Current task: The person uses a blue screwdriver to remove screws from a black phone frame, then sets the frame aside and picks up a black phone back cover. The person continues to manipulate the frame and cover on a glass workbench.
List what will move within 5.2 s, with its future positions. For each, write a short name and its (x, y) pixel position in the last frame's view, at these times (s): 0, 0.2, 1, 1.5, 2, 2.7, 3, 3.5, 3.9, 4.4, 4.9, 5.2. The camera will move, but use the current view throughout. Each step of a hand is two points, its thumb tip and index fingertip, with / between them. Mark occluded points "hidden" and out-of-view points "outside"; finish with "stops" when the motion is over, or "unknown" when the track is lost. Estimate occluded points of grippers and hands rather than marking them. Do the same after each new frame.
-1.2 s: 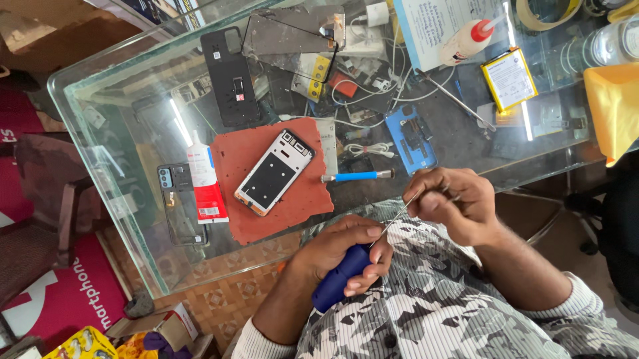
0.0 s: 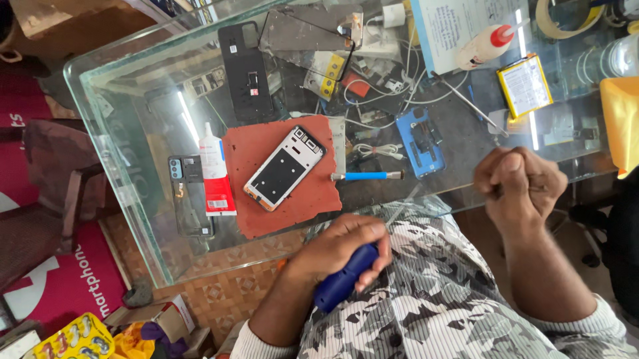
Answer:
blue screwdriver: (348, 273) (349, 246) (440, 146) (477, 107) (502, 106) stops
metal tweezers: (498, 143) (545, 122) (519, 103) (519, 103) (519, 103) hidden hidden hidden hidden hidden hidden hidden
white and black phone body: (285, 168) (285, 168) (285, 168) (294, 168) (311, 171) (306, 177) stops
blue-handled brush tool: (366, 176) (366, 176) (366, 176) (366, 176) (412, 143) (427, 139) stops
red and white glue tube: (216, 175) (216, 175) (216, 175) (216, 175) (216, 175) (216, 175) (216, 175) (211, 168) (262, 196) stops
black phone frame: (191, 196) (191, 196) (191, 196) (191, 196) (191, 196) (199, 188) (178, 205) (180, 206) (198, 197) (197, 196) (187, 208) (187, 208)
black phone back cover: (246, 73) (246, 73) (246, 73) (246, 73) (246, 73) (246, 73) (246, 73) (246, 73) (246, 73) (253, 66) (233, 75) (164, 161)
red rubber mat: (283, 176) (283, 176) (283, 176) (283, 176) (283, 176) (283, 176) (286, 174) (305, 171) stops
left hand: (381, 227)/(380, 255) (359, 193)/(374, 218) (349, 180)/(322, 154) (305, 191)/(267, 154) (308, 189)/(283, 173) (238, 215)/(211, 196) (209, 229)/(178, 212) (177, 234)/(185, 207) (187, 215)/(177, 194) (193, 203)/(179, 190) (162, 200)/(153, 186) (174, 180)/(174, 172)
right hand: (510, 156)/(497, 176) (528, 126)/(543, 136) (427, 165)/(443, 136) (454, 136)/(477, 101) (437, 150)/(433, 139) (267, 224)/(244, 188) (252, 222)/(248, 187) (227, 220)/(210, 193) (245, 154)/(256, 143) (248, 87)/(278, 51) (253, 102)/(257, 52) (208, 177)/(189, 131)

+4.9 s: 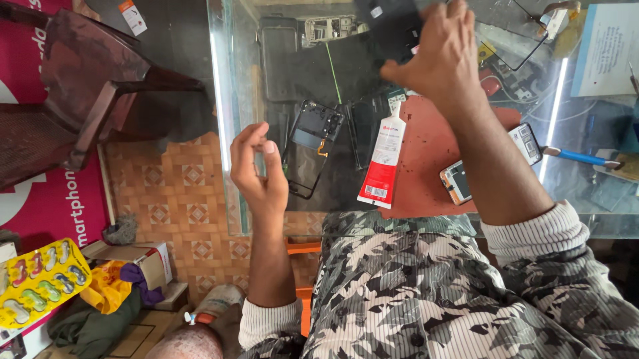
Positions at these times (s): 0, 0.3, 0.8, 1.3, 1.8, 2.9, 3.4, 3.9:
black phone back cover: (393, 27) (290, 100) (268, 110) (264, 111) (256, 117) (247, 144) (269, 153) (395, 169)
small SIM tray: hidden hidden hidden hidden (325, 109) (329, 123) stops
left hand: (273, 142)/(265, 124) (284, 123)/(280, 115) (267, 116)/(268, 111) (255, 119)/(256, 115) (246, 127)/(247, 124) (235, 153)/(236, 146) (252, 159)/(255, 154) (412, 187)/(413, 151)
right hand: (388, 65)/(423, 11) (319, 132)/(323, 75) (306, 126)/(276, 106) (340, 133)/(314, 120) (352, 124)/(325, 111) (325, 107)/(331, 106) (353, 119)/(346, 112) (444, 191)/(435, 198)

